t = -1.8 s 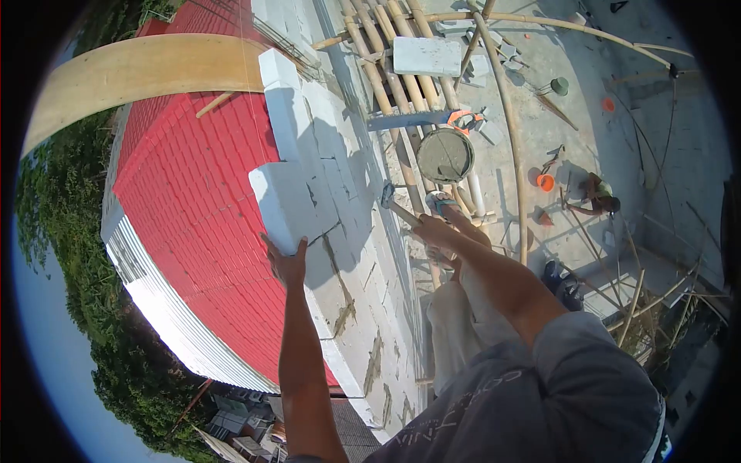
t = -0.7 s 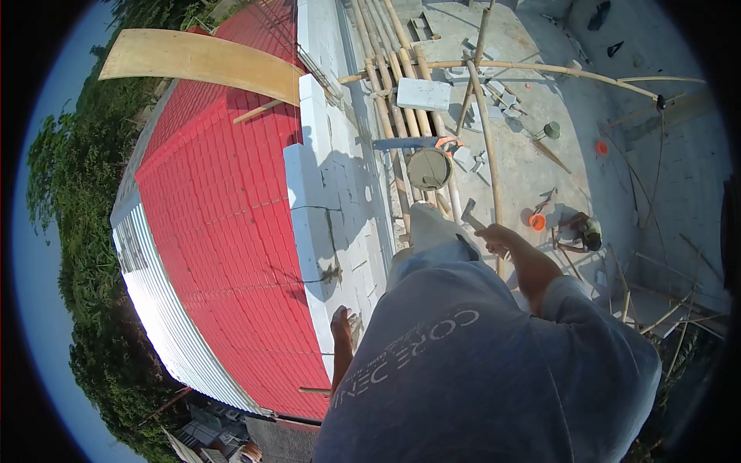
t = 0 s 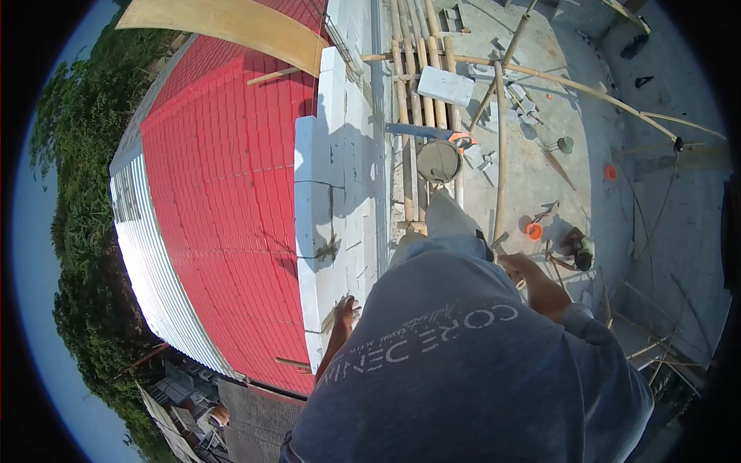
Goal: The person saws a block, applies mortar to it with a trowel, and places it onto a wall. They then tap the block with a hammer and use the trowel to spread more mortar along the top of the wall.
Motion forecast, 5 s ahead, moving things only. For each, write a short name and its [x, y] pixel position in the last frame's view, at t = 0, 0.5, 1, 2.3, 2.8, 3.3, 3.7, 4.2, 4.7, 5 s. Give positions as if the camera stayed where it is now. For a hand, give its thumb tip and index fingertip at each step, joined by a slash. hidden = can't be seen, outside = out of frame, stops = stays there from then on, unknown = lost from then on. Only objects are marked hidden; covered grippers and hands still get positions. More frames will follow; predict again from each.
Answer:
wooden-handled hammer: [500, 248] [504, 197] [497, 211] hidden hidden [463, 191] [495, 220] [490, 283] [485, 256] [490, 247]
left hand: [352, 293]/[354, 294] [328, 245]/[329, 240] [365, 294]/[365, 291] [366, 308]/[374, 310] [367, 309]/[371, 306] [366, 297]/[360, 296] [300, 232]/[283, 229] [311, 208]/[288, 201] stops
right hand: [497, 252]/[502, 260] [499, 207]/[504, 218] [494, 214]/[500, 224] unknown

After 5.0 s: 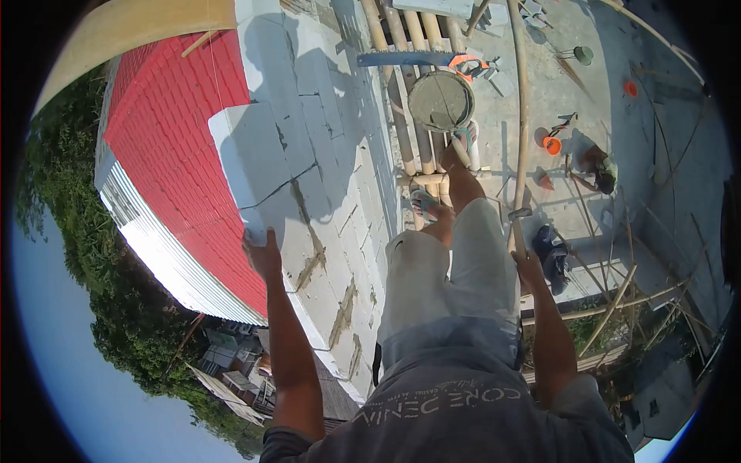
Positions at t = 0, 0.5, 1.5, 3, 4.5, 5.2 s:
wooden-handled hammer: [518, 228] [519, 172] [514, 101] [483, 77] [429, 32] [429, 32]
white lightweight concrete block: [440, 6] [440, 6] [440, 6] [420, 11] [407, 3] [415, 2]
handsaw with orange handle: [421, 58] [421, 58] [421, 58] [421, 58] [422, 60] [447, 60]
left hand: [270, 226]/[244, 227] [269, 225]/[245, 232] [270, 226]/[240, 229] outside/[402, 4] [409, 1]/outside [408, 7]/outside
right hand: [513, 249]/[519, 251] [510, 202]/[518, 205] [503, 139]/[506, 142] [457, 105]/[461, 108] [457, 59]/[457, 50] [485, 76]/[486, 73]

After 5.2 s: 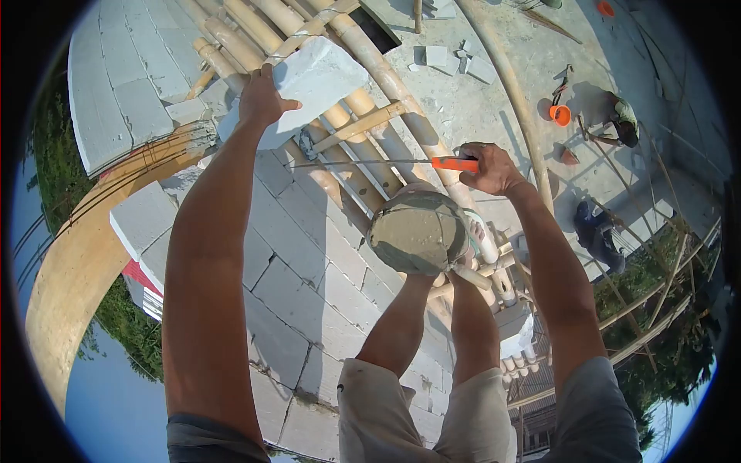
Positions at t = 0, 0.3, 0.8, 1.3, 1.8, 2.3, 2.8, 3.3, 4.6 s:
white lightweight concrete block: [301, 89] [325, 80] [341, 62] [338, 72] [330, 70] [328, 69] [326, 69] [330, 69] [335, 67]
handsaw with orange handle: [399, 162] [471, 195] [483, 153] [443, 128] [424, 110] [403, 75] [413, 86] [423, 112] [432, 127]
left hand: [298, 100]/[271, 66] [317, 99]/[298, 61] [331, 64]/[306, 33] [349, 96]/[314, 48] [360, 96]/[319, 58] unknown
right hand: [468, 171]/[467, 159] [559, 250]/[563, 237] [518, 265]/[523, 251] [458, 210]/[476, 202] [442, 192]/[458, 186] [409, 124]/[432, 130] [426, 136]/[445, 148] [433, 162]/[452, 172] [444, 174]/[461, 178]

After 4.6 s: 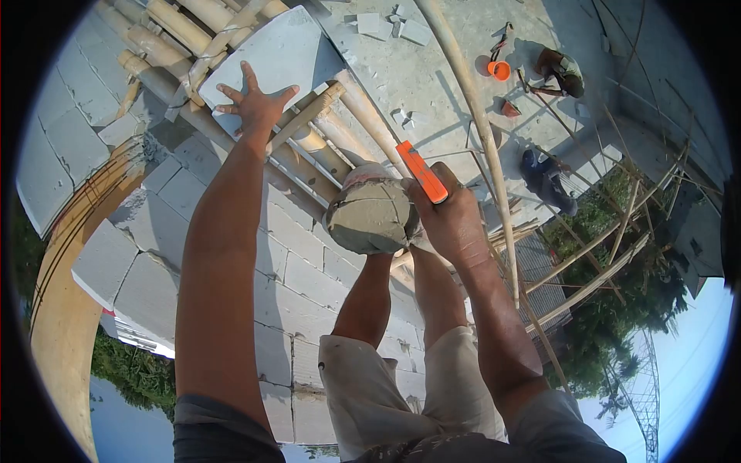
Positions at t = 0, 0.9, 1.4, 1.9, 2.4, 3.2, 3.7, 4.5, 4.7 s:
white lightweight concrete block: [272, 67] [276, 67] [274, 65] [278, 65] [277, 66] [268, 76] [274, 108] [282, 272] [281, 270]
handsaw with orange handle: [377, 113] [398, 81] [411, 83] [403, 81] [389, 85] [449, 166] [439, 138] [267, 114] [267, 114]
left hand: [299, 87]/[241, 64] [297, 88]/[238, 64] [294, 91]/[239, 67] [295, 88]/[238, 65] [293, 83]/[238, 59] [260, 65]/[245, 59] [273, 131]/[224, 103] [307, 289]/[274, 298] [305, 283]/[274, 294]
right hand: [400, 171]/[416, 170] [413, 136]/[424, 145] [408, 134]/[414, 132] [398, 119]/[402, 119] [387, 114]/[393, 113] [466, 197]/[466, 197] [461, 188]/[461, 184] [338, 144]/[349, 125] [384, 186]/[401, 184]

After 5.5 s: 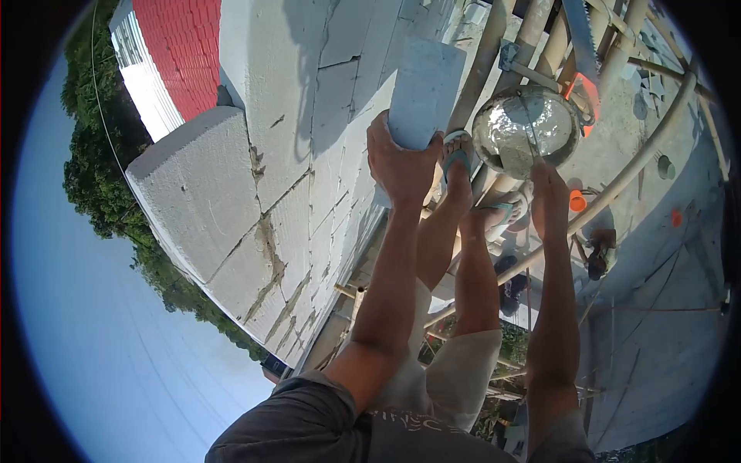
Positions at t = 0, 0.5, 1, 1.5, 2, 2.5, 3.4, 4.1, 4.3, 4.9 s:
white lightweight concrete block: [423, 95] [432, 99] [422, 112] [376, 203] [367, 239] [356, 247] [362, 249] stops
mortar trowel: [533, 150] [533, 150] [554, 176] [544, 179] [273, 142] [141, 61] [157, 124] [153, 118] [195, 28] [448, 134]
left hand: [434, 134]/[389, 112] [446, 135]/[395, 111] [431, 147]/[384, 123] [377, 233]/[347, 212] [373, 270]/[340, 255] [367, 280]/[333, 269] [374, 284]/[343, 273] [382, 280]/[350, 271] [383, 284]/[352, 277] [373, 286]/[342, 274]
right hand: [537, 159]/[530, 174] [549, 197]/[571, 194] [522, 203]/[535, 198] [514, 196]/[517, 201] [457, 173]/[472, 170] [202, 62]/[217, 67] [304, 109]/[324, 87] [249, 53]/[234, 41] outside [554, 194]/[555, 179]

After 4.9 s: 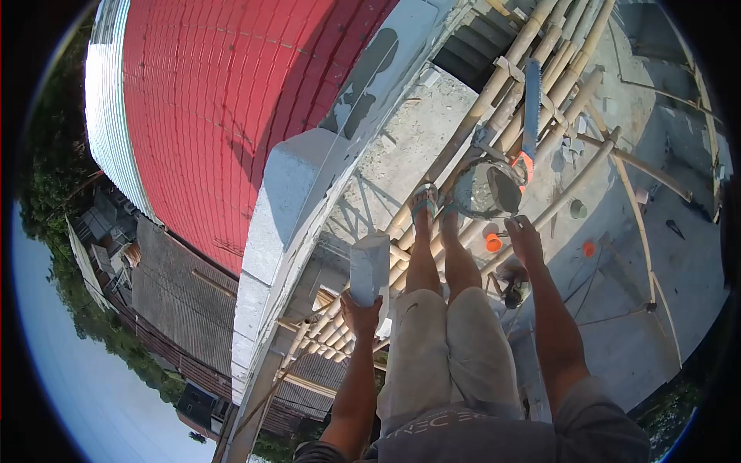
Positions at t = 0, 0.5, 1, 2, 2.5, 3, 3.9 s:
white lightweight concrete block: [369, 270] [383, 248] [390, 249] [385, 257] [385, 246] [393, 238] [392, 253]
mortar trowel: [505, 194] [489, 200] [487, 189] [380, 87] [450, 104] [497, 199] [346, 143]
left hand: [380, 296]/[351, 288] [389, 281]/[359, 266] [393, 280]/[363, 267] [394, 285]/[362, 277] [392, 277]/[362, 267] [397, 271]/[370, 256] [398, 277]/[371, 264]
right hand: [510, 225]/[509, 217] [485, 209]/[487, 215] [495, 215]/[496, 214] [406, 120]/[394, 141] [468, 139]/[466, 139] [493, 212]/[496, 216] [379, 191]/[387, 171]

